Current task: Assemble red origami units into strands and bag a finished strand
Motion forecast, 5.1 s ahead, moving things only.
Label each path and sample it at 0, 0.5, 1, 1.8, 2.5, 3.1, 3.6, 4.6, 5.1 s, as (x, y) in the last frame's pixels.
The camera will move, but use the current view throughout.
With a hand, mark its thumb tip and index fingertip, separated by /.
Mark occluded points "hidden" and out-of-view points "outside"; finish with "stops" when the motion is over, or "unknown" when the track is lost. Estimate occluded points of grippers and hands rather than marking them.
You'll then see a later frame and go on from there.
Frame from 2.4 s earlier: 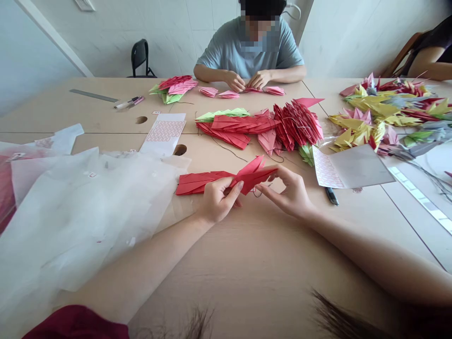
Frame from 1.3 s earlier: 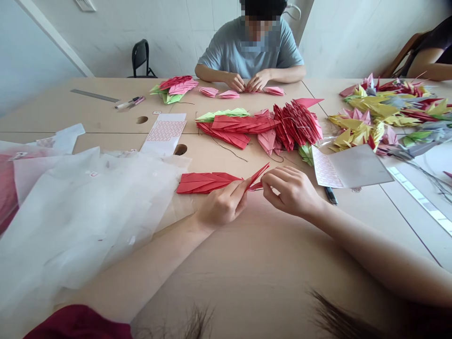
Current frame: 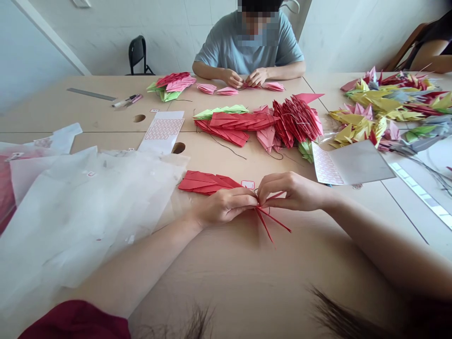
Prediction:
small bunch of red origami units: (264, 211) (259, 197) (255, 176) (241, 167) (245, 175) (250, 180) (251, 182) (248, 176) (251, 183)
left hand: (249, 207)/(260, 211) (244, 191)/(249, 186) (249, 194)/(251, 170) (232, 176)/(236, 171) (240, 183)/(241, 180) (244, 190)/(248, 188) (245, 194)/(244, 198) (247, 188)/(247, 195) (251, 197)/(247, 203)
right hand: (265, 206)/(263, 209) (268, 185)/(262, 179) (263, 179)/(259, 171) (263, 172)/(261, 187) (270, 172)/(270, 166) (255, 186)/(256, 184) (256, 190)/(254, 193) (252, 191)/(252, 195) (250, 192)/(248, 193)

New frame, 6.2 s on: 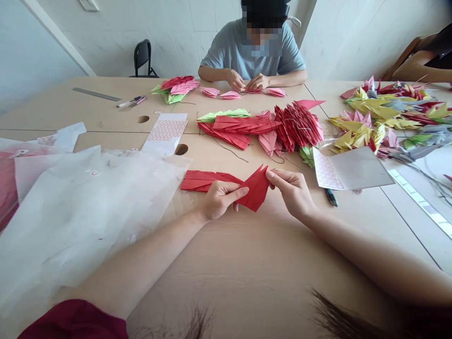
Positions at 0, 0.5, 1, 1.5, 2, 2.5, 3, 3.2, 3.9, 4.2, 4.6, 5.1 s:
long red origami strand: (207, 180) (207, 180) (207, 180) (207, 180) (207, 180) (214, 178) (233, 180) (237, 186) (243, 191) (244, 191) (243, 185) (238, 182)
small bunch of red origami units: (254, 188) (255, 191) (255, 194) (240, 176) (246, 179) (266, 186) (277, 181) (283, 182) (272, 182) (280, 181) (291, 171) (288, 169)
left hand: (249, 190)/(238, 208) (251, 194)/(252, 194) (256, 199)/(242, 201) (246, 185)/(238, 187) (243, 184)/(244, 182) (245, 196)/(261, 180) (226, 187)/(234, 160) (236, 194)/(241, 170) (260, 201)/(253, 193) (265, 202)/(250, 196) (259, 191)/(245, 191) (253, 189)/(234, 184)
right hand: (266, 173)/(267, 189) (254, 190)/(255, 192) (262, 180)/(263, 185) (261, 180)/(261, 192) (292, 161)/(290, 170) (255, 188)/(251, 188) (277, 167)/(270, 170) (291, 155)/(283, 172) (269, 199)/(259, 185) (280, 175)/(263, 176) (309, 146)/(291, 158) (313, 149)/(289, 156)

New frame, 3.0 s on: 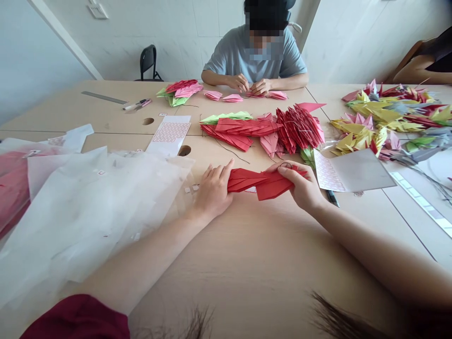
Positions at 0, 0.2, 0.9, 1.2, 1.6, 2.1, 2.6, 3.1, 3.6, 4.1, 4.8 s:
long red origami strand: (234, 180) (239, 186) (244, 190) (245, 190) (244, 185) (239, 182) (240, 183) (245, 187) (244, 188) (237, 183) (239, 188)
small bunch of red origami units: (278, 182) (284, 183) (273, 182) (281, 181) (292, 172) (289, 170) (289, 168) (282, 170) (282, 170) (294, 170) (297, 177)
left hand: (228, 187)/(236, 161) (237, 195)/(243, 171) (261, 200)/(254, 193) (266, 201)/(252, 196) (260, 191)/(247, 191) (254, 189)/(236, 184) (253, 185)/(243, 189) (252, 185)/(243, 196) (253, 187)/(240, 194) (255, 196)/(237, 179) (259, 201)/(240, 183)
right hand: (278, 167)/(271, 171) (292, 156)/(284, 172) (269, 199)/(260, 185) (281, 176)/(265, 176) (310, 147)/(292, 159) (313, 150)/(290, 157) (311, 150)/(295, 155) (293, 154)/(284, 162) (296, 151)/(284, 161) (325, 141)/(300, 154) (334, 145)/(303, 161)

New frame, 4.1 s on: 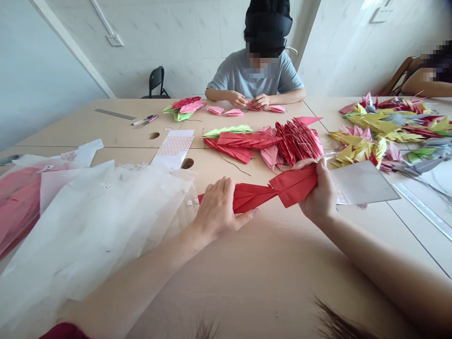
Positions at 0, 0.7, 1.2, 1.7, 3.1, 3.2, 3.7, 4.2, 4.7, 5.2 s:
long red origami strand: (239, 198) (242, 202) (241, 211) (241, 209) (243, 212) (243, 212) (239, 196) (239, 195) (238, 194) (238, 191)
small bunch of red origami units: (295, 185) (298, 192) (291, 171) (287, 176) (290, 181) (290, 181) (290, 181) (295, 181) (289, 182) (287, 179)
left hand: (257, 210)/(239, 193) (262, 216)/(242, 196) (260, 205)/(258, 212) (259, 209)/(253, 213) (264, 220)/(255, 217) (264, 220)/(255, 218) (256, 206)/(242, 188) (255, 204)/(243, 186) (244, 199)/(239, 185) (241, 195)/(237, 182)
right hand: (324, 157)/(300, 169) (332, 161)/(303, 176) (304, 163)/(273, 174) (296, 164)/(273, 178) (303, 161)/(278, 178) (304, 162)/(278, 177) (292, 171)/(279, 168) (288, 181)/(283, 173) (302, 167)/(283, 177) (301, 165)/(276, 179)

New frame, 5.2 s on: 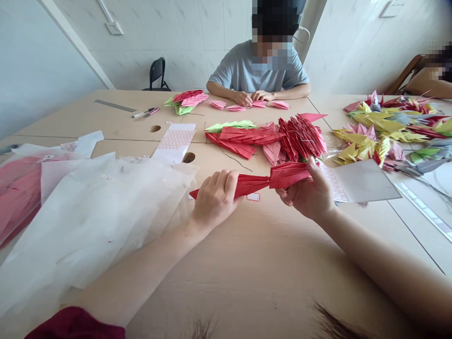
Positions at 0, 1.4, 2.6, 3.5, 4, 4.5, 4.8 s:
long red origami strand: (239, 186) (264, 197) (240, 224) (237, 232) (234, 227) (233, 192) (231, 190)
small bunch of red origami units: (290, 174) (293, 187) hidden hidden hidden hidden hidden
left hand: (242, 190)/(239, 177) (265, 219)/(255, 201) (245, 188)/(265, 199) (250, 201)/(270, 217) (249, 206)/(268, 208) (229, 172)/(234, 163) (225, 169)/(232, 161)
right hand: (305, 160)/(279, 174) (290, 175)/(284, 175) (270, 186)/(268, 197) (303, 158)/(290, 167) (320, 149)/(306, 155) (279, 174)/(275, 177) (251, 210)/(256, 217)

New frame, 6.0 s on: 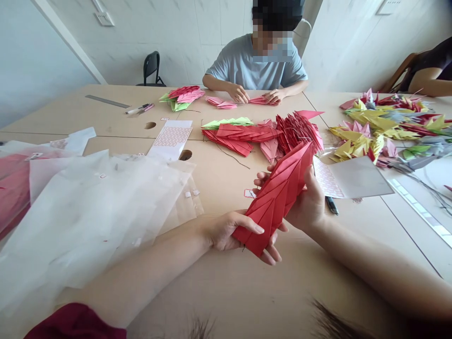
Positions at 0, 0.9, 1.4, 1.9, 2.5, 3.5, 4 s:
long red origami strand: (277, 198) (272, 207) (263, 208) (260, 208) (258, 201) (248, 199) (245, 198)
left hand: (265, 233)/(284, 232) (271, 223)/(284, 231) (271, 214)/(275, 227) (271, 209)/(279, 220) (262, 203)/(275, 205) (255, 183)/(266, 195) (253, 182)/(266, 189)
right hand: (303, 169)/(273, 171) (289, 173)/(270, 175) (267, 186)/(259, 182) (283, 169)/(270, 168) (278, 172)/(262, 169) (286, 161)/(284, 166) (292, 158)/(292, 161)

